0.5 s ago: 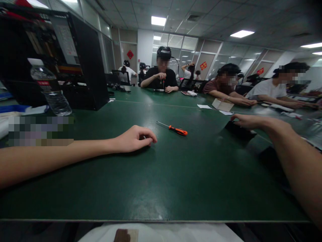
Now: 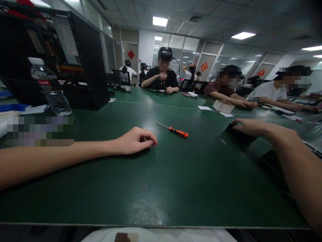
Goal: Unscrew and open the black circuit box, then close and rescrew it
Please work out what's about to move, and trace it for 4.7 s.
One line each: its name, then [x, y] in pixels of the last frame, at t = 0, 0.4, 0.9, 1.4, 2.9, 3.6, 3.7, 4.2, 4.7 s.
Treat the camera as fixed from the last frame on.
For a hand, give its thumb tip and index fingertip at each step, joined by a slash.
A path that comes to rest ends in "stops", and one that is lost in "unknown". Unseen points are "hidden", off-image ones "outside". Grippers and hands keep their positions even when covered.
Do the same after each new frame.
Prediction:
orange and black screwdriver: [177, 132] [177, 132] [177, 132] [175, 131] [210, 127] [207, 127] [201, 122] [178, 110] [180, 108]
black circuit box with green board: [273, 165] [243, 163] [183, 159] [176, 159] [168, 160] [169, 158] [168, 157] [166, 144] [167, 136]
flat black box lid: hidden hidden [184, 154] [178, 155] [169, 156] [169, 154] [169, 153] [167, 141] [168, 132]
left hand: [153, 144]/[157, 146] [154, 144]/[157, 146] [155, 149]/[166, 136] [160, 167]/[169, 150] [162, 168]/[176, 150] [162, 165]/[177, 148] [162, 164]/[176, 148] [163, 149]/[171, 137] [164, 140]/[171, 128]

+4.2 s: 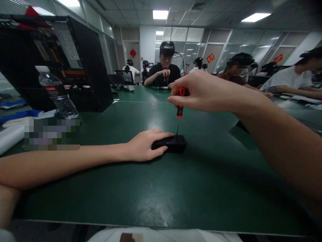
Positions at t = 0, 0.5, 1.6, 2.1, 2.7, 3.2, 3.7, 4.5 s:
orange and black screwdriver: [180, 108] [183, 106] [189, 104] [188, 105] [186, 105] [186, 104] [184, 106] [179, 110]
black circuit box with green board: [171, 144] [171, 135] [173, 138] stops
flat black box lid: [171, 141] [172, 131] [174, 134] stops
left hand: [167, 149]/[176, 136] [168, 139]/[175, 127] [170, 138]/[177, 131] [168, 138]/[174, 138] [169, 138]/[171, 138] [169, 138]/[173, 136] [168, 138]/[172, 138] [169, 139]/[171, 138]
right hand: [172, 102]/[174, 100] [179, 98]/[183, 93] [185, 100]/[188, 97] [182, 108]/[180, 106] [180, 104]/[174, 102] [184, 103]/[173, 102] [180, 106]/[174, 106] [175, 109]/[171, 109]

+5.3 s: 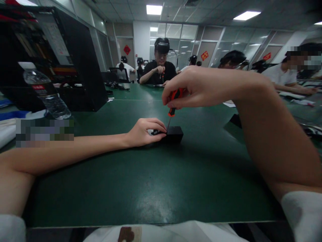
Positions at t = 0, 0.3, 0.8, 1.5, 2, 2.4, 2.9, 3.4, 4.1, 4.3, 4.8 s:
orange and black screwdriver: [174, 108] [172, 106] [172, 107] [173, 108] [170, 108] [173, 107] [173, 107] [171, 107] [187, 111] [192, 110] [195, 107]
black circuit box with green board: [170, 135] [169, 135] [169, 135] [169, 135] [169, 135] [170, 135] [169, 135] [164, 136] [161, 136] stops
flat black box lid: [171, 130] [170, 130] [170, 131] [170, 131] [170, 131] [171, 131] [171, 131] [165, 131] [161, 130] [160, 128] [160, 126]
left hand: [165, 136]/[167, 135] [165, 137]/[168, 134] [166, 137]/[169, 132] [166, 138]/[171, 133] [165, 137]/[171, 134] [166, 137]/[171, 134] [165, 136]/[171, 134] [162, 136]/[169, 127] [168, 137]/[167, 128] [167, 133]/[166, 126] [167, 130]/[165, 124]
right hand: [168, 107]/[166, 109] [169, 108]/[160, 107] [166, 106]/[161, 107] [167, 106]/[162, 107] [171, 111]/[162, 110] [169, 111]/[161, 108] [170, 109]/[162, 109] [171, 110]/[164, 113] [188, 114]/[195, 116] [192, 112]/[192, 113] [195, 109]/[190, 111]

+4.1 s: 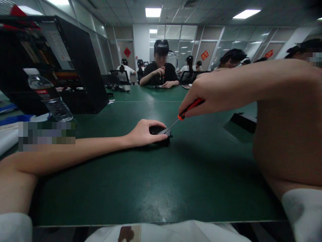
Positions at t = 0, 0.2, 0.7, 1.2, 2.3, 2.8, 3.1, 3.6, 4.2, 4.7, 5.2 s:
orange and black screwdriver: [186, 112] [191, 110] [194, 108] [187, 113] [175, 120] [187, 113] [192, 111] [178, 120] [177, 121] [178, 129] [172, 125]
right hand: [186, 114]/[193, 116] [191, 113]/[191, 114] [193, 109]/[189, 112] [186, 118]/[186, 118] [177, 123]/[177, 123] [192, 116]/[192, 114] [196, 114]/[195, 113] [181, 125]/[181, 123] [178, 128]/[182, 126] [172, 132]/[174, 134] [171, 128]/[166, 126]

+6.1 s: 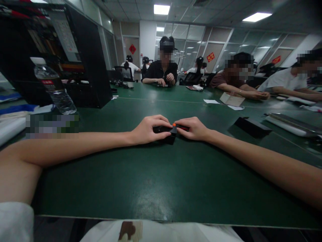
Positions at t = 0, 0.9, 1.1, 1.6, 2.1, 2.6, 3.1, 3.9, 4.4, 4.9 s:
flat black box lid: [166, 129] [165, 129] [165, 129] [165, 128] [161, 117] [163, 116] [165, 121] [167, 124] [171, 120] [170, 120]
left hand: [170, 135]/[174, 129] [170, 135]/[173, 129] [171, 134]/[172, 130] [170, 134]/[172, 129] [166, 119]/[165, 118] [162, 116]/[165, 114] [166, 117]/[166, 119] [166, 118]/[166, 120] [169, 148]/[172, 108] [164, 118]/[165, 121]
right hand: [176, 130]/[173, 127] [174, 131]/[174, 131] [175, 131]/[177, 132] [176, 130]/[179, 131] [173, 125]/[178, 128] [174, 122]/[177, 123] [172, 122]/[171, 124] [168, 126]/[168, 129] [175, 121]/[176, 125] [172, 120]/[173, 124]

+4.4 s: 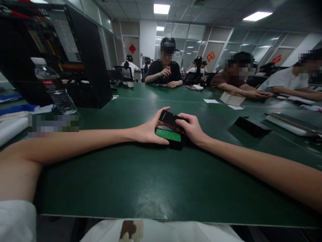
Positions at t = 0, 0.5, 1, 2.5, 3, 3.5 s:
flat black box lid: [171, 120] [170, 120] [169, 125] [169, 120] [169, 123] [176, 136]
left hand: [169, 147]/[172, 108] [164, 118]/[165, 121] [164, 123]/[164, 120] [163, 118]/[161, 120] [164, 120]/[162, 122] [170, 132]/[171, 129]

